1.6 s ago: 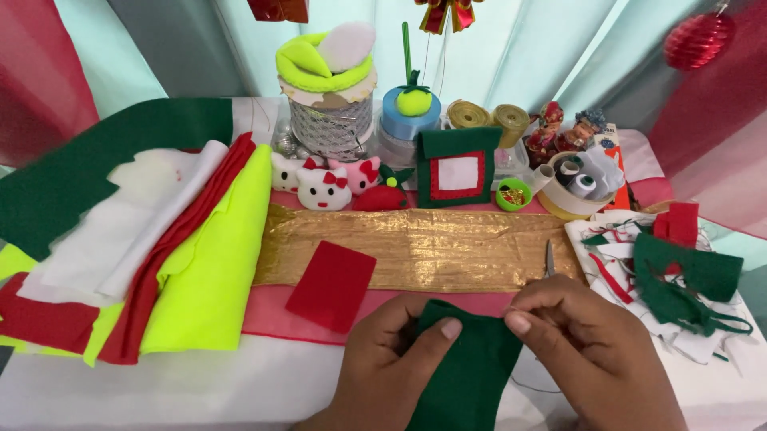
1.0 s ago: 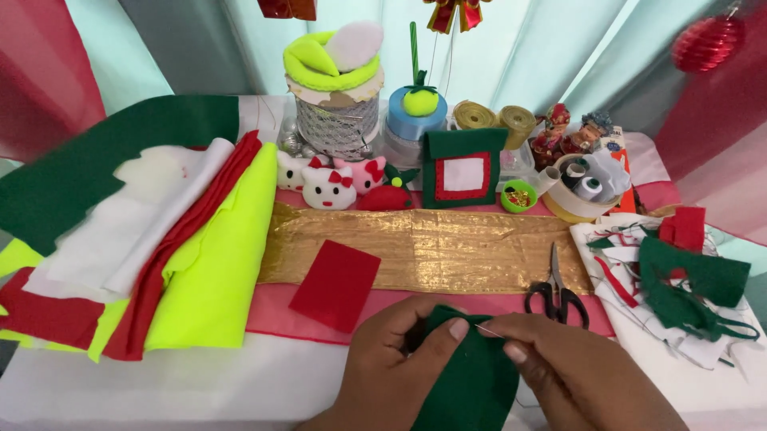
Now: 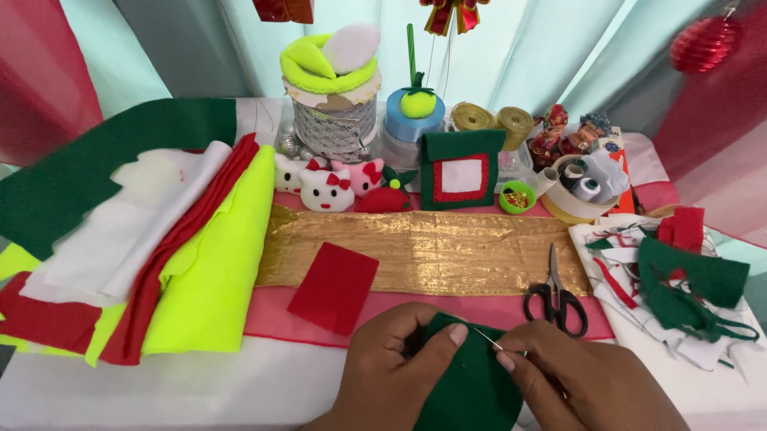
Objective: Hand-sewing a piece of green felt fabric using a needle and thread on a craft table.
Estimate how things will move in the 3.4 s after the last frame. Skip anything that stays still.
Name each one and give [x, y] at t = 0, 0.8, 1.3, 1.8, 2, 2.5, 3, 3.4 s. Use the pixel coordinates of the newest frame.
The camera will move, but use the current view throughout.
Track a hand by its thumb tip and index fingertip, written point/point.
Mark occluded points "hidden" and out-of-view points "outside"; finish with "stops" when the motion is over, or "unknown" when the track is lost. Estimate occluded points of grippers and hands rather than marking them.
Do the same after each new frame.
dark green felt piece: [470, 378] [474, 379] [479, 377] [481, 385] [480, 382] [482, 393] [491, 386] [490, 390]
left hand: [462, 327]/[451, 347] [469, 337]/[468, 332] [478, 346]/[473, 336] [473, 345]/[476, 335] [468, 342]/[471, 331] [476, 355]/[481, 352] [472, 344]/[478, 339] [482, 354]/[482, 350]
right hand: [508, 362]/[501, 361] [510, 360]/[502, 358] [516, 361]/[503, 356] [505, 370]/[500, 350] [520, 380]/[513, 334] [481, 365]/[494, 331] [492, 315]/[473, 325] [495, 321]/[497, 332]

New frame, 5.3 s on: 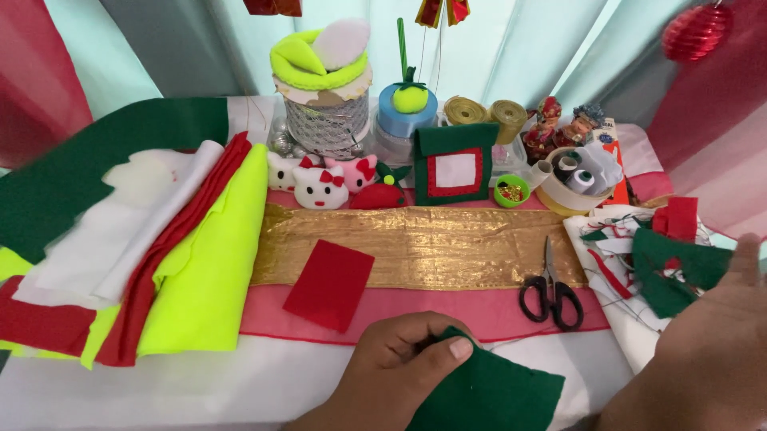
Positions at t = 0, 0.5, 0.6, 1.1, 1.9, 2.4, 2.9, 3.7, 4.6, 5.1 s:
dark green felt piece: [489, 388] [485, 386] [484, 385] [483, 384] [483, 384] [483, 384] [482, 385] [473, 384] stops
sewing needle with dark thread: hidden [496, 321] [489, 332] [487, 337] [484, 339] [485, 340] [484, 340] [485, 360] hidden hidden
left hand: [467, 341]/[474, 351] [478, 349]/[479, 345] [477, 350]/[480, 342] [471, 345]/[481, 340] [472, 343]/[479, 339] [471, 342]/[479, 338] [469, 340]/[478, 339] [466, 337]/[468, 334] stops
right hand: [738, 250]/[755, 247] [524, 323]/[490, 320] [523, 324]/[490, 325] [520, 324]/[489, 330] [520, 332]/[483, 340] [520, 324]/[488, 333] [519, 328]/[485, 338] [484, 353]/[467, 330] unknown

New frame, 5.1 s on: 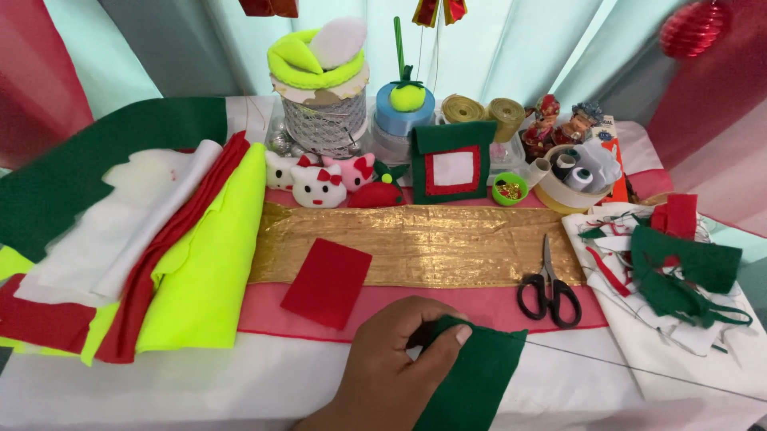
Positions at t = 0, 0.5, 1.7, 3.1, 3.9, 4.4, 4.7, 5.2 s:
sewing needle with dark thread: hidden hidden [473, 333] [481, 332] [481, 320] [482, 313] [582, 275] [731, 260]
left hand: [465, 328]/[465, 328] [464, 327]/[462, 327] [454, 324]/[454, 325] [467, 349]/[475, 335] [460, 334]/[467, 328] [464, 338]/[467, 337] [459, 334]/[462, 330] [459, 328]/[461, 328]

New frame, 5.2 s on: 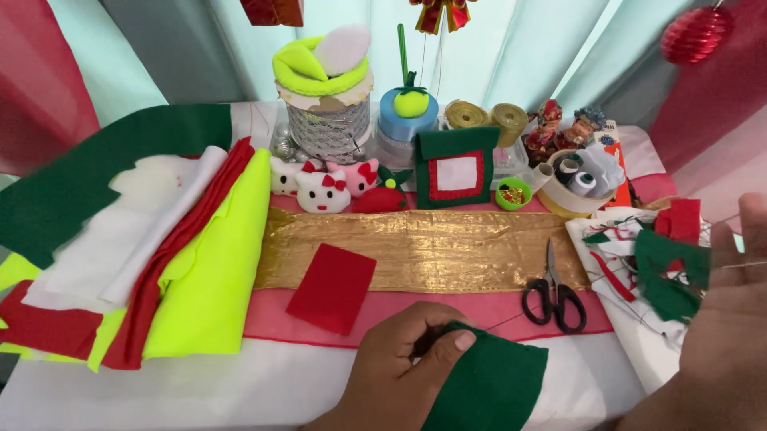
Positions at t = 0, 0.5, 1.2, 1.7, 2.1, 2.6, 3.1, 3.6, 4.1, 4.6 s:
sewing needle with dark thread: [741, 265] [630, 298] [493, 338] [490, 340] [488, 341] [487, 340] [486, 337] [487, 338] [491, 316] [493, 320]
right hand: outside outside [514, 333]/[492, 335] [512, 336]/[492, 342] [510, 339]/[492, 342] [509, 339]/[491, 345] [509, 337]/[491, 345] [507, 336]/[490, 346] [505, 319]/[478, 300] [507, 320]/[475, 287]

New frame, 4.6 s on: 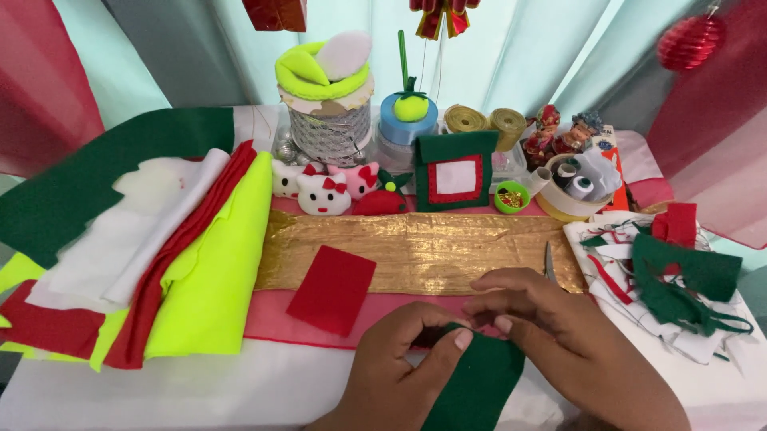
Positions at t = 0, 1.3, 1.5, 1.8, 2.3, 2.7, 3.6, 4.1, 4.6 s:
dark green felt piece: [476, 380] [476, 379] [473, 377] [474, 378] [474, 379] [458, 376] [461, 377] [472, 381] [474, 380]
sewing needle with dark thread: [489, 321] hidden hidden hidden hidden [471, 338] [473, 334] [477, 339] [482, 366]

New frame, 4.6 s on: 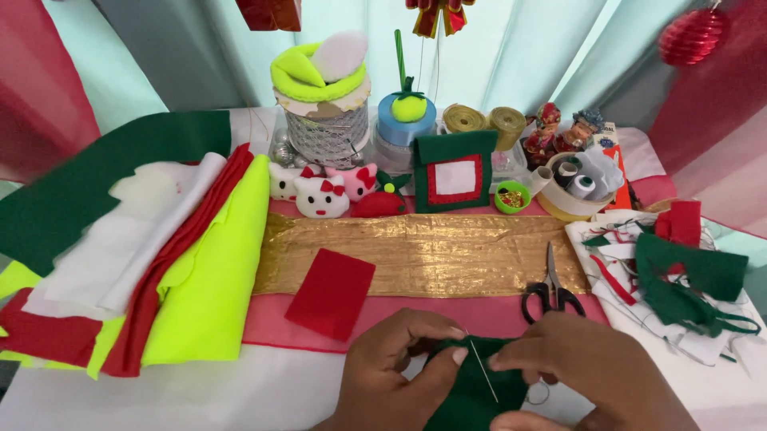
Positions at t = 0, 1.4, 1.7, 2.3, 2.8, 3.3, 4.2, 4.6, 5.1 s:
dark green felt piece: [476, 385] [488, 388] [489, 392] [490, 405] [474, 391] stops
sewing needle with dark thread: [484, 371] hidden hidden hidden [496, 338] [507, 339] [506, 331] [491, 355] [485, 358]
left hand: [460, 349]/[460, 334] [476, 356]/[470, 318] [476, 360]/[470, 319] [476, 370]/[496, 349] [461, 351]/[471, 320] [463, 352]/[470, 317] [458, 351]/[471, 319] [456, 357]/[462, 313] [457, 357]/[463, 313]
right hand: [488, 413]/[485, 365] outside unknown

